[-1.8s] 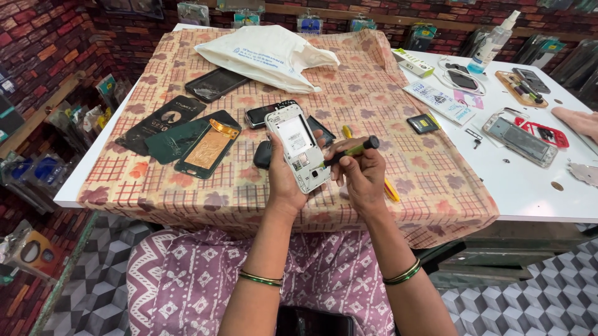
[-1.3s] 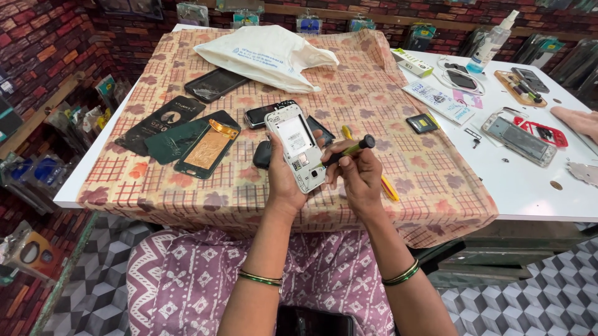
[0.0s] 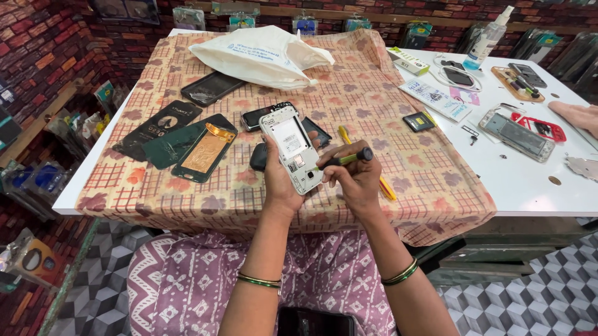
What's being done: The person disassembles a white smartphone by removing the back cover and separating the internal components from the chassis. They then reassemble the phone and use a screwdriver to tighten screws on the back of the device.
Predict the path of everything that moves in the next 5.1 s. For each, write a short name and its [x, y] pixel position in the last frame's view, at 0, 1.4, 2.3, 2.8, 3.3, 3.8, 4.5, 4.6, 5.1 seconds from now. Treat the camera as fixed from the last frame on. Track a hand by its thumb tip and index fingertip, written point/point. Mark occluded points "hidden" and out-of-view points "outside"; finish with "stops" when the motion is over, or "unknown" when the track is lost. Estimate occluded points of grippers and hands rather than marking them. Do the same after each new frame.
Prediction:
green and black screwdriver: [342, 161] [338, 166] [353, 152] [347, 154] [342, 154] [339, 153] [340, 155] [339, 158] [341, 160]
right hand: [331, 163]/[338, 156] [320, 171]/[333, 163] [342, 151]/[337, 148] [333, 158]/[328, 154] [326, 159]/[322, 155] [324, 160]/[321, 149] [336, 157]/[332, 153] [335, 159]/[329, 155] [336, 158]/[336, 156]

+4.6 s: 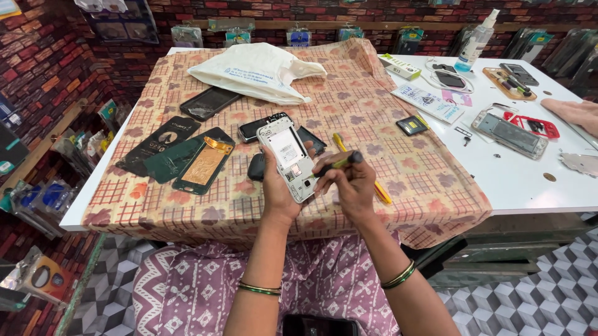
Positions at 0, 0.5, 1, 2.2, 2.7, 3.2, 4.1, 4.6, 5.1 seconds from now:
green and black screwdriver: [336, 164] [338, 166] [338, 164] [340, 169] [355, 171] [350, 157] [336, 160] [333, 161] [336, 171]
right hand: [332, 165]/[326, 161] [333, 165]/[333, 162] [337, 163]/[332, 160] [319, 174]/[330, 168] [341, 164]/[344, 164] [329, 164]/[325, 162] [313, 168]/[318, 164] [318, 171]/[326, 155] [310, 179]/[325, 168]

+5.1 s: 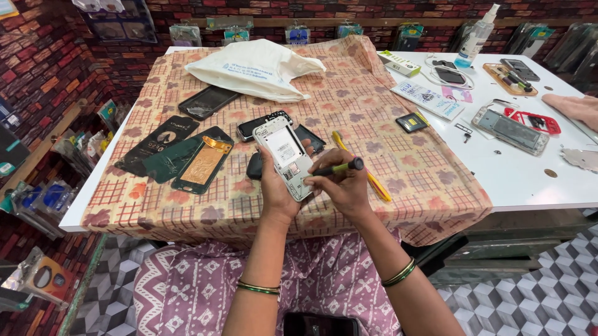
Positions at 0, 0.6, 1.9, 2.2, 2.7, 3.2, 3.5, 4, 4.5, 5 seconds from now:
white smartphone with open back: [286, 158] [279, 154] [310, 146] [312, 147] [311, 149] [292, 156] [289, 159] [285, 163] stops
green and black screwdriver: [335, 169] [332, 167] [342, 162] [344, 162] [344, 164] [319, 169] [313, 170] [310, 172] stops
left hand: [257, 149]/[291, 134] [252, 152]/[276, 131] [308, 258]/[284, 220] [303, 265]/[280, 228] [285, 264]/[262, 232] [261, 268]/[239, 239] [249, 272]/[230, 243] [246, 278]/[227, 249] [237, 280]/[217, 254] [193, 262]/[186, 266]
right hand: [310, 178]/[325, 166] [316, 158]/[318, 152] [312, 169]/[335, 151] [316, 172]/[338, 152] [316, 175]/[337, 153] [299, 183]/[312, 160] [296, 186]/[306, 160] [293, 190]/[302, 163] stops

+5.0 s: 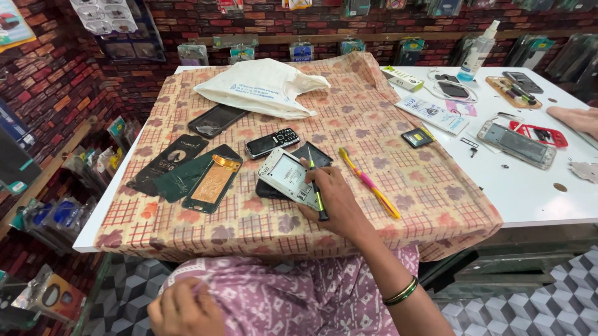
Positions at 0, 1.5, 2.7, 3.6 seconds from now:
white smartphone with open back: [292, 178] [299, 169] [292, 166] [297, 161]
green and black screwdriver: [316, 189] [327, 183] [361, 196] [354, 190]
left hand: [201, 279]/[194, 283] [252, 183]/[252, 171] [259, 156]/[299, 142] [268, 159]/[307, 147]
right hand: [300, 208]/[308, 179] [305, 197]/[319, 172] [364, 203]/[349, 176] [336, 188]/[341, 184]

